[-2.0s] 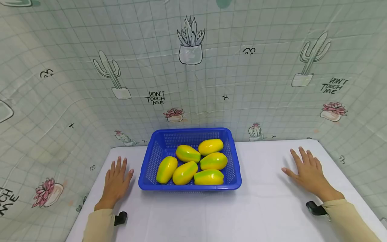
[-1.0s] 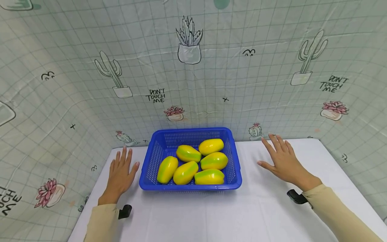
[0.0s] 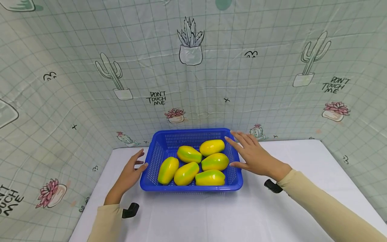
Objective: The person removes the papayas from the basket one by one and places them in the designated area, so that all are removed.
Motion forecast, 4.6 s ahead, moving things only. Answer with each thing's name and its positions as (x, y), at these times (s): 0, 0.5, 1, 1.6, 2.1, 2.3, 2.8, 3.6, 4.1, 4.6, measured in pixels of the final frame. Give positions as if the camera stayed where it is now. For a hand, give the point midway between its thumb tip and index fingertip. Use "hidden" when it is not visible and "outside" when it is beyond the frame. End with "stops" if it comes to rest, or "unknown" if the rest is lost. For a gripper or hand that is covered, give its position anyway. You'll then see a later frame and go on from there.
yellow-green papaya: (210, 178) (210, 178) (210, 178) (210, 178) (210, 178) (210, 180) (211, 179) (210, 170) (224, 154) (248, 145)
right hand: (230, 151) (218, 160) (214, 170) (209, 176) (209, 180) (209, 179) (211, 178) (210, 167) (224, 155) (248, 146)

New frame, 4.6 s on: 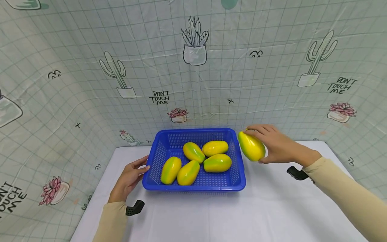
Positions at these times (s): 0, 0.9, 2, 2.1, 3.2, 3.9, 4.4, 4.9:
yellow-green papaya: (252, 146) (275, 152) (276, 159) (276, 159) (272, 155) stops
right hand: (251, 147) (274, 152) (274, 160) (274, 160) (260, 148) (230, 151) (219, 159) (217, 165)

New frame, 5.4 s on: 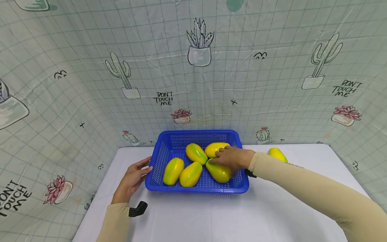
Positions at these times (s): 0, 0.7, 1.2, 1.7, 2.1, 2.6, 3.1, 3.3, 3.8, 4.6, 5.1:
yellow-green papaya: (219, 170) (218, 174) (219, 174) (219, 168) (228, 156) (247, 149) (269, 148) (278, 148) (295, 150) (301, 158) (297, 161)
right hand: (221, 169) (217, 173) (218, 175) (218, 167) (227, 157) (247, 150) (269, 149) (277, 150) (294, 151) (298, 158) (295, 161)

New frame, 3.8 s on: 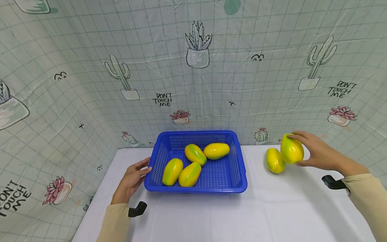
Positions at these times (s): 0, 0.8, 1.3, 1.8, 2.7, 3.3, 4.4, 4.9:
yellow-green papaya: (292, 149) (297, 157) (294, 160) (294, 159) (292, 158) stops
right hand: (291, 151) (296, 157) (292, 161) (292, 161) (293, 160) (289, 155) (247, 147) (231, 147)

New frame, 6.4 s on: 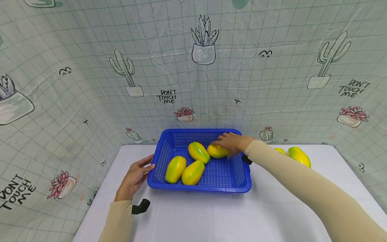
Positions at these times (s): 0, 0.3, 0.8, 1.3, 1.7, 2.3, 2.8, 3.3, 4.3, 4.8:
yellow papaya: (219, 151) (219, 154) (220, 155) (220, 157) (220, 161) (220, 163) (221, 165) (221, 165) (244, 142) (266, 139)
right hand: (221, 151) (221, 154) (222, 155) (222, 156) (222, 159) (220, 162) (221, 164) (220, 164) (244, 142) (267, 140)

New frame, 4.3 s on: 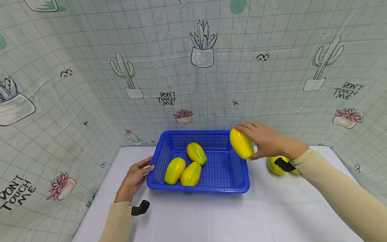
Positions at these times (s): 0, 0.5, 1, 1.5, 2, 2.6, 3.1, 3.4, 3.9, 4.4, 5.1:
yellow papaya: (242, 143) (263, 141) (287, 144) (309, 148) (319, 154) (316, 160) stops
right hand: (242, 143) (264, 141) (289, 144) (308, 148) (317, 153) (316, 159) (315, 161) (315, 162) (315, 162) (315, 157) (290, 144)

